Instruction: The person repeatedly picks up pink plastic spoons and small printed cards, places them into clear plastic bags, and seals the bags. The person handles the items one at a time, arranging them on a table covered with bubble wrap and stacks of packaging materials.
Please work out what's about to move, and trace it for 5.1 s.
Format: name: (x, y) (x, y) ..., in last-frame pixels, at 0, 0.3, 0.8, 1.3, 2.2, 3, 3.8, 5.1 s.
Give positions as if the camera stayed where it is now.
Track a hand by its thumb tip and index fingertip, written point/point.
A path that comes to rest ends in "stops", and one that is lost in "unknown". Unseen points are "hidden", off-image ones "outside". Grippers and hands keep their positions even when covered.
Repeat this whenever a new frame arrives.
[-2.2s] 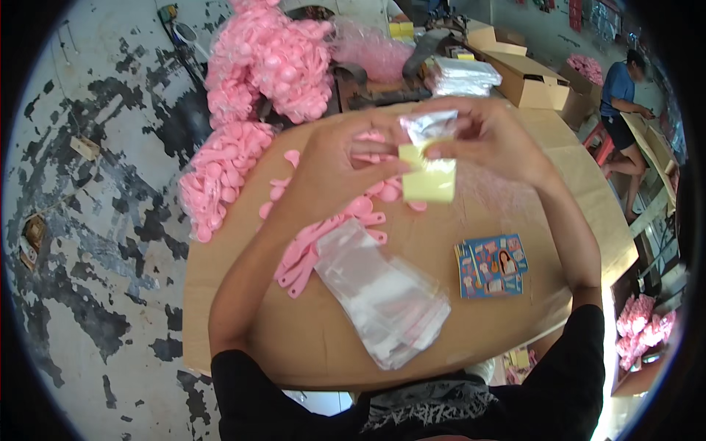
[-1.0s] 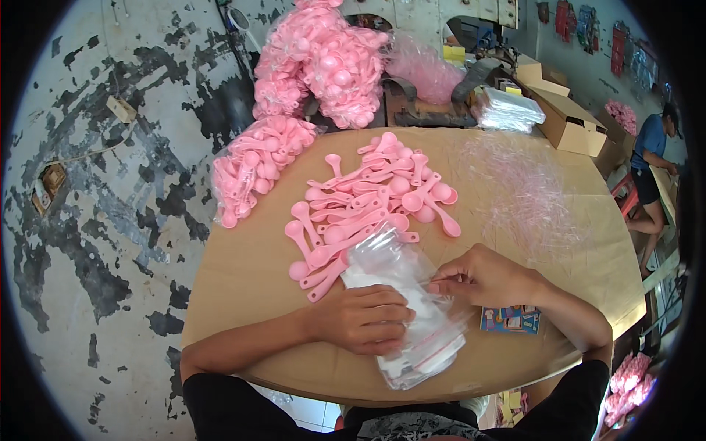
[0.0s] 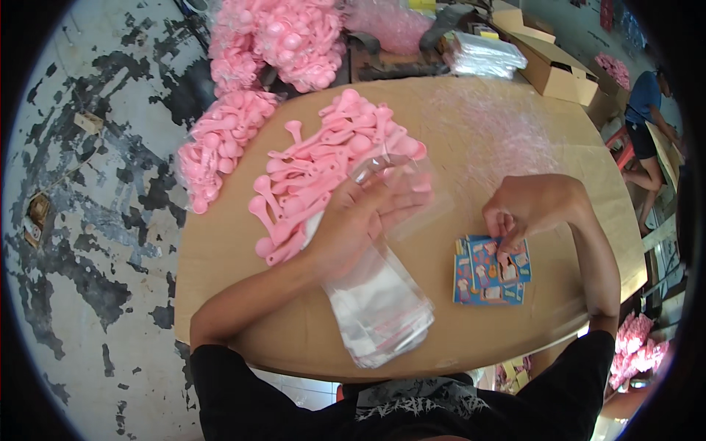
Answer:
clear plastic bag: (388, 198) (382, 200) (366, 187) (355, 177) (343, 154) (364, 202) (398, 209) (379, 183)
blue printed card with yellow back: (499, 261) (486, 236) (435, 169) (421, 166) (417, 187) (378, 206) (380, 205) (341, 185)
left hand: (395, 180)/(407, 162) (398, 189)/(401, 170) (390, 186)/(394, 176) (385, 174)/(387, 163) (383, 173)/(393, 161) (415, 226)/(415, 181) (419, 232)/(410, 179) (391, 187)/(376, 159)
right hand: (503, 262)/(506, 238) (489, 229)/(493, 225) (451, 169)/(449, 174) (440, 172)/(436, 174) (435, 192)/(432, 189) (413, 215)/(398, 201) (411, 212)/(405, 218) (416, 174)/(402, 161)

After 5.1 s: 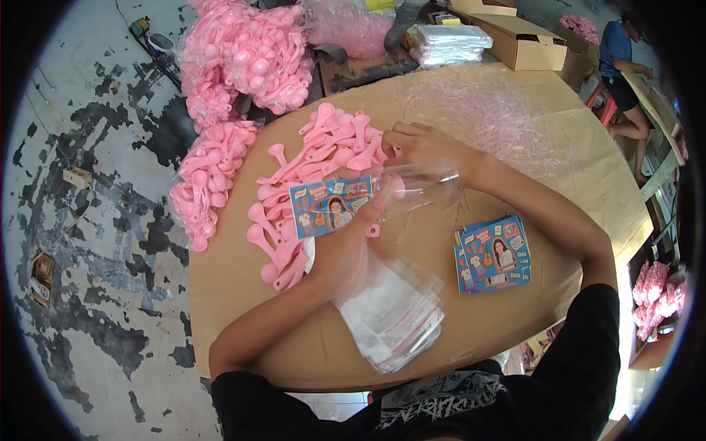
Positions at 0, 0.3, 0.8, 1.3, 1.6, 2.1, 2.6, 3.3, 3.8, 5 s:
clear plastic bag: (370, 195) (365, 191) (365, 192) (366, 190) (372, 192) (462, 125) (426, 163) (406, 205) (409, 228) (418, 244)
blue printed card with yellow back: (332, 205) (327, 202) (328, 200) (332, 199) (336, 200) (442, 160) (427, 190) (413, 226) (417, 251) (426, 269)
pink plastic spoon: (392, 149) (443, 124) (423, 181) (389, 185) (397, 194) (484, 73) (421, 166) (405, 203) (403, 222) (413, 235)
left hand: (381, 196)/(363, 172) (366, 191)/(356, 164) (370, 199)/(364, 177) (380, 189)/(381, 188) (393, 206)/(399, 205) (396, 209)/(369, 156) (409, 225)/(388, 161) (409, 231)/(401, 163) (380, 189)/(397, 175) (397, 214)/(408, 194)
right hand: (406, 177)/(390, 167) (447, 128)/(441, 123) (452, 165)/(437, 184) (441, 146)/(421, 159) (417, 195)/(431, 183) (490, 25)/(483, 29) (413, 107)/(446, 118) (389, 148)/(385, 144) (391, 171)/(382, 161) (398, 141)/(404, 130)

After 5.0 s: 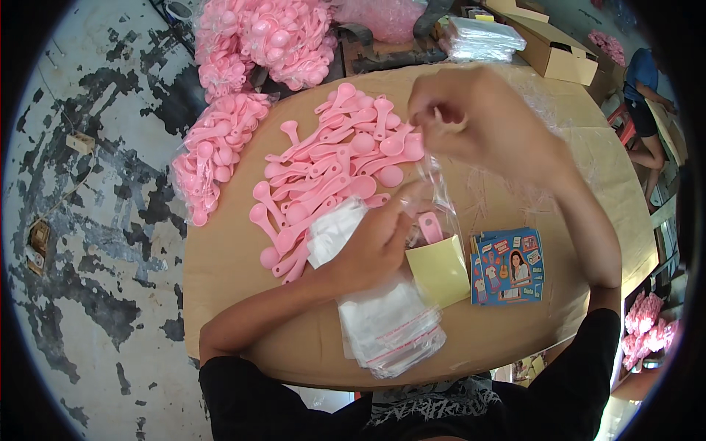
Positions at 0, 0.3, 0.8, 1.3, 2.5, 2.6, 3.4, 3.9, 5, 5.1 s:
clear plastic bag: (434, 245) (432, 220) (427, 201) (422, 207) (435, 232) (435, 232) (438, 231) (597, 310) hidden hidden
blue printed card with yellow back: (439, 272) (439, 253) (425, 240) (420, 231) (431, 244) (431, 244) (435, 245) (596, 321) hidden hidden
pink plastic spoon: (432, 236) (433, 215) (427, 202) (423, 193) (436, 209) (436, 209) (438, 208) hidden hidden hidden
clear plastic bag: hidden hidden hidden hidden (381, 292) (381, 292) (381, 292) (381, 292) (466, 243) (477, 209)
thin clear adhesive liner strip: (431, 163) (490, 112) hidden hidden hidden hidden hidden hidden hidden hidden
left hand: (416, 211)/(428, 191) (407, 189)/(424, 173) (409, 191)/(431, 187) (405, 176)/(431, 181) (407, 204)/(420, 202) (406, 204)/(420, 203) (434, 239)/(418, 210) (405, 180)/(426, 169) (362, 204)/(396, 227) (368, 217)/(397, 235)
right hand: (429, 134)/(435, 122) (507, 100)/(499, 101) (515, 94)/(506, 74) (440, 192)/(428, 174) (476, 202)/(456, 202) (477, 204)/(457, 203) (465, 213)/(444, 179) (601, 282)/(593, 262) (456, 219)/(461, 219) (463, 185)/(469, 195)

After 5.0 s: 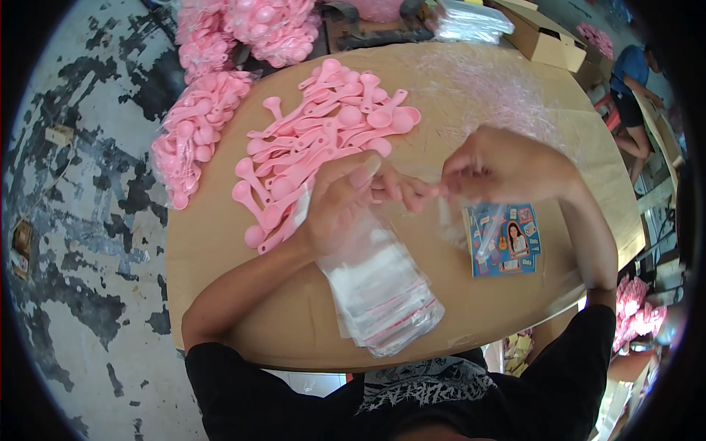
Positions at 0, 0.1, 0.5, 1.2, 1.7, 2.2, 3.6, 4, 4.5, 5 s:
clear plastic bag: (461, 215) (473, 179) (427, 230) (381, 174) (370, 165) (361, 164) (373, 160) (396, 181) (390, 170) (394, 148)
blue printed card with yellow back: (504, 238) (504, 238) (504, 238) (479, 163) (445, 148) (444, 147) (381, 164) (378, 183) (358, 166) (356, 157)
pink plastic spoon: (386, 110) (386, 110) (386, 110) (386, 110) (386, 110) (386, 110) (386, 110) (386, 110) (386, 110) (441, 72)
left hand: (356, 171)/(391, 196) (363, 184)/(392, 204) (411, 181)/(431, 168) (393, 157)/(402, 148) (386, 149)/(388, 143) (383, 144)/(385, 136) (373, 147)/(398, 120) (421, 195)/(411, 146) (404, 170)/(393, 142) (371, 150)/(374, 128)
right hand: (451, 189)/(455, 191) (459, 154)/(464, 165) (463, 219)/(458, 199) (476, 169)/(469, 169) (455, 155)/(444, 153) (455, 153)/(441, 151) (414, 165)/(404, 163) (426, 166)/(422, 175) (446, 58)/(431, 64) (451, 82)/(446, 78)

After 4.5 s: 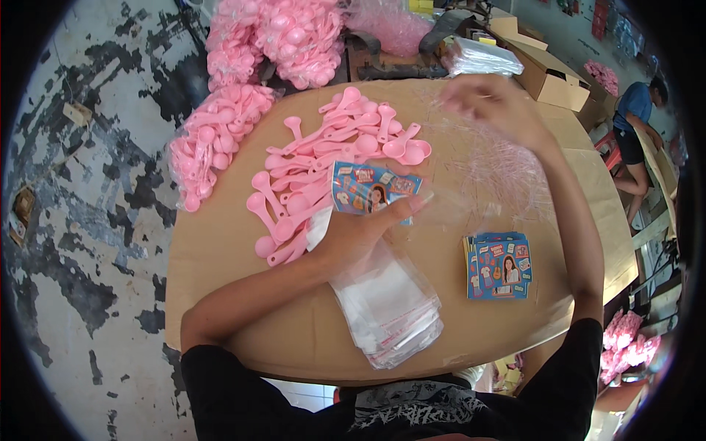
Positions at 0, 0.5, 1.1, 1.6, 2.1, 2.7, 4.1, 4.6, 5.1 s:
clear plastic bag: (403, 198) (408, 178) (404, 176) (402, 184) (409, 195) (414, 204) (409, 186) (480, 127) (438, 208)
blue printed card with yellow back: (375, 192) (376, 182) (369, 180) (370, 186) (380, 189) (388, 196) (380, 183) (446, 131) (434, 221)
pink plastic spoon: (402, 141) (453, 112) (507, 168) (489, 169) (475, 165) (466, 176) (469, 181) (512, 126) (434, 212)
left hand: (415, 198)/(407, 173) (387, 178)/(390, 159) (385, 175)/(386, 151) (397, 182)/(391, 153) (403, 188)/(398, 161) (413, 205)/(412, 176) (399, 187)/(396, 162) (395, 175)/(400, 149) (438, 238)/(434, 179)
right hand: (460, 99)/(446, 104) (462, 121)/(458, 117) (515, 164)/(508, 166) (501, 170)/(491, 172) (473, 199)/(460, 187) (460, 215)/(453, 202) (489, 183)/(476, 178) (545, 119)/(550, 120) (448, 169)/(461, 171)

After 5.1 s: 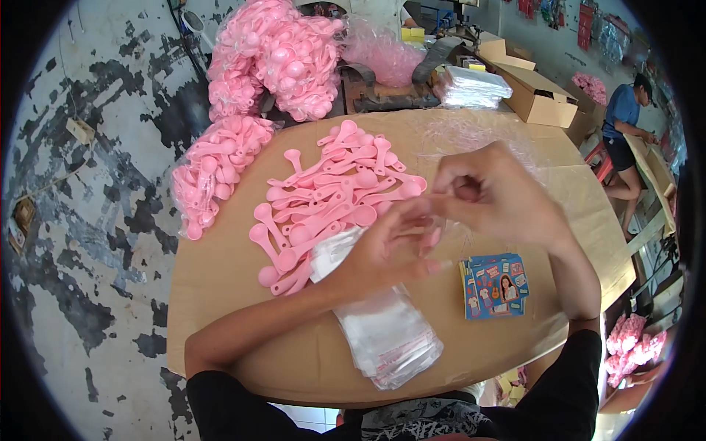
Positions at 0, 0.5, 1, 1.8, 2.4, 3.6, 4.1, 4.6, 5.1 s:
clear plastic bag: (434, 234) (428, 245) (435, 253) (428, 270) (429, 272) (432, 262) (431, 255) (435, 240) (442, 245)
blue printed card with yellow back: (430, 245) (436, 265) (435, 282) (430, 289) (430, 291) (433, 288) (430, 281) (434, 270) (439, 273)
pink plastic spoon: (430, 237) (410, 235) (421, 244) (413, 255) (416, 256) (416, 249) (416, 245) (421, 236) (429, 238)
thin clear adhesive liner strip: hidden hidden hidden hidden (424, 220) (475, 173) (543, 185) hidden hidden
left hand: (434, 261)/(430, 207) (415, 229)/(431, 211) (412, 227)/(423, 221) (411, 228)/(426, 225) (407, 242)/(419, 219) (407, 221)/(418, 206) (404, 216)/(417, 215) (413, 230)/(425, 225) (417, 234)/(428, 225)
right hand: (442, 197)/(454, 198) (433, 197)/(425, 191) (437, 187)/(431, 172) (428, 220)/(426, 206) (428, 205)/(438, 193) (485, 160)/(488, 155) (552, 154)/(547, 154) (505, 159)/(496, 138) (459, 238)/(456, 234)

